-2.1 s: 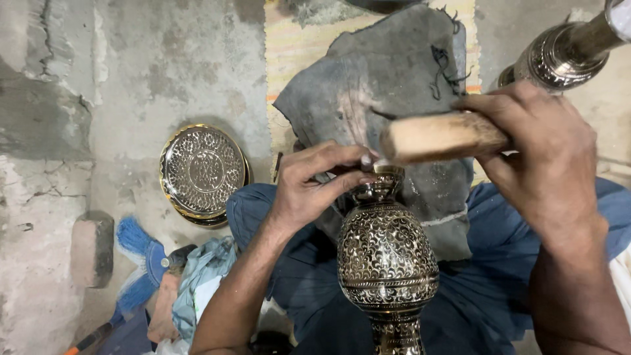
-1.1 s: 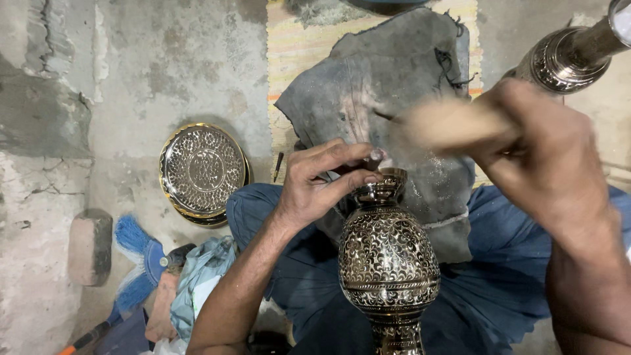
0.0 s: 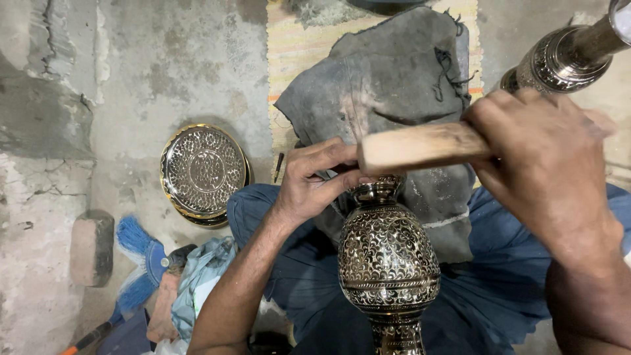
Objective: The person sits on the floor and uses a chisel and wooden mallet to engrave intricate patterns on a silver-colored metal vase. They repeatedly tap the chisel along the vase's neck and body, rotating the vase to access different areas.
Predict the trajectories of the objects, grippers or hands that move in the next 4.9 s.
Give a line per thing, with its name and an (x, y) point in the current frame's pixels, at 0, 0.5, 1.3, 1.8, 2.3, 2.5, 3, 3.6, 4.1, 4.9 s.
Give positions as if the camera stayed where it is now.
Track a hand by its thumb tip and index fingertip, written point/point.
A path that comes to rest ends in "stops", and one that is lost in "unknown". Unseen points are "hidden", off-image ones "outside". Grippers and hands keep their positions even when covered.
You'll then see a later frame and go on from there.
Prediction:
wooden mallet stick: (468, 141) (467, 139) (483, 132) (412, 153) (435, 175) (452, 152) (513, 119) (535, 128) (478, 147) (489, 149)
small metal chisel: (360, 164) (364, 163) (376, 158) (328, 132) (392, 154) (408, 158) stops
left hand: (367, 178)/(369, 152) (366, 179)/(369, 150) (376, 176)/(377, 144) (336, 137)/(330, 117) (394, 174)/(395, 143) (401, 175)/(406, 145) (401, 172)/(404, 141) (399, 176)/(405, 144) stops
right hand: (471, 146)/(483, 127) (475, 140)/(485, 119) (479, 139)/(496, 113) (400, 185)/(402, 159) (411, 183)/(404, 178) (423, 179)/(439, 161) (501, 147)/(521, 113) (485, 156)/(506, 146) (480, 161)/(491, 155) (479, 161)/(492, 150)

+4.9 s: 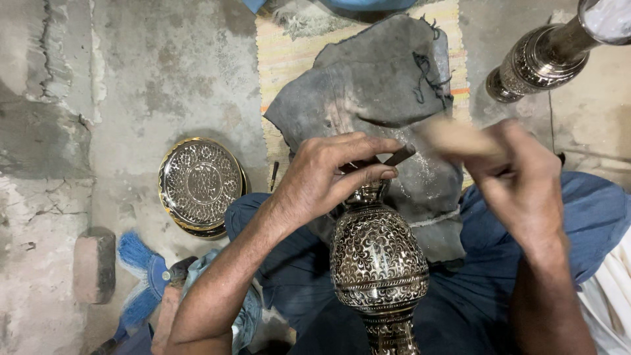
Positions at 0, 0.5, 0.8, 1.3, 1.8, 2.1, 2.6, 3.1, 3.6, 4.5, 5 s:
wooden mallet stick: (478, 148) (500, 135) (549, 125) (474, 145) (478, 145) (463, 130) (474, 129) (467, 144) (465, 144) (461, 139) (552, 91)
small metal chisel: (396, 158) (396, 156) (390, 147) (397, 149) (370, 160) (377, 159) (380, 158) (378, 161) (376, 163) (380, 160) (385, 155)
left hand: (388, 177)/(394, 150) (388, 173)/(396, 147) (387, 167)/(388, 138) (392, 171)/(394, 141) (371, 177)/(370, 145) (373, 178)/(371, 148) (374, 179)/(375, 148) (373, 175)/(375, 147) (373, 176)/(375, 147) (372, 172)/(377, 146) (382, 173)/(384, 142)
right hand: (470, 160)/(482, 149) (467, 163)/(481, 149) (474, 145)/(495, 145) (473, 169)/(484, 147) (474, 159)/(483, 128) (482, 140)/(487, 115) (478, 150)/(497, 138) (490, 151)/(498, 136) (476, 152)/(490, 133) (475, 147)/(484, 130) (482, 129)/(501, 123)

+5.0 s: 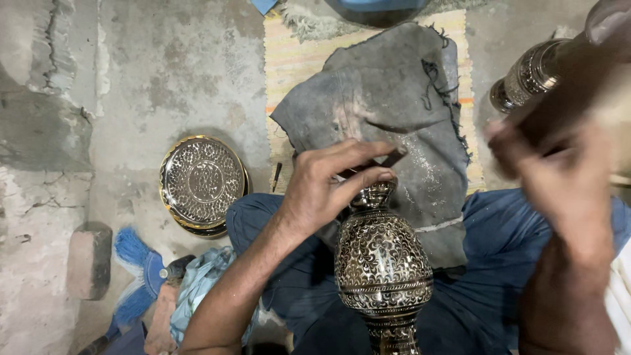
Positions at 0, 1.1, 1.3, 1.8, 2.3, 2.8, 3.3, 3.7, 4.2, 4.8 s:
wooden mallet stick: (557, 104) (537, 88) (464, 135) (477, 125) (485, 119) (459, 121) (445, 156) (448, 149) (443, 142) (415, 166)
small metal chisel: (390, 160) (366, 162) (366, 162) (368, 165) (370, 167) (371, 168) (367, 165) (364, 164) (360, 161) (366, 166)
left hand: (386, 177)/(390, 147) (365, 182)/(362, 153) (363, 182)/(363, 153) (365, 184)/(367, 156) (365, 184)/(367, 159) (364, 184)/(367, 158) (363, 182)/(368, 154) (369, 178)/(370, 152) (366, 174)/(367, 146) (374, 182)/(373, 159)
right hand: (487, 138)/(506, 133) (464, 140)/(482, 128) (470, 144)/(484, 135) (472, 143)/(482, 131) (455, 162)/(473, 133) (454, 160)/(474, 144) (468, 163)/(476, 149) (457, 161)/(465, 142) (455, 156)/(464, 132) (390, 193)/(391, 175)

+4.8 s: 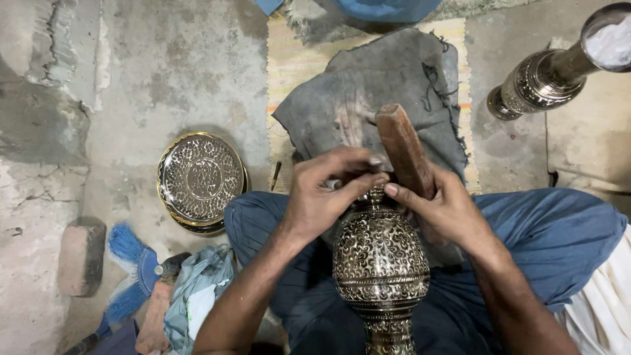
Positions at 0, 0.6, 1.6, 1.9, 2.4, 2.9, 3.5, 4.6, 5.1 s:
wooden mallet stick: (414, 168) (454, 135) (483, 139) (507, 122) (462, 145) (458, 158) (463, 156) (529, 116) (477, 132)
small metal chisel: (367, 166) (383, 158) (385, 162) (384, 162) (384, 163) (382, 165) (386, 161) (371, 160) (369, 160)
left hand: (374, 182)/(374, 159) (379, 178)/(379, 153) (380, 183)/(383, 153) (377, 182)/(379, 154) (377, 183)/(381, 154) (377, 180)/(383, 154) (387, 175)/(390, 147) (373, 179)/(372, 150) (367, 177)/(367, 149)
right hand: (389, 194)/(390, 176) (468, 145)/(475, 117) (480, 144)/(497, 126) (480, 153)/(489, 142) (467, 161)/(485, 145) (474, 162)/(485, 157) (480, 166)/(494, 158) (479, 131)/(498, 115) (469, 146)/(484, 130)

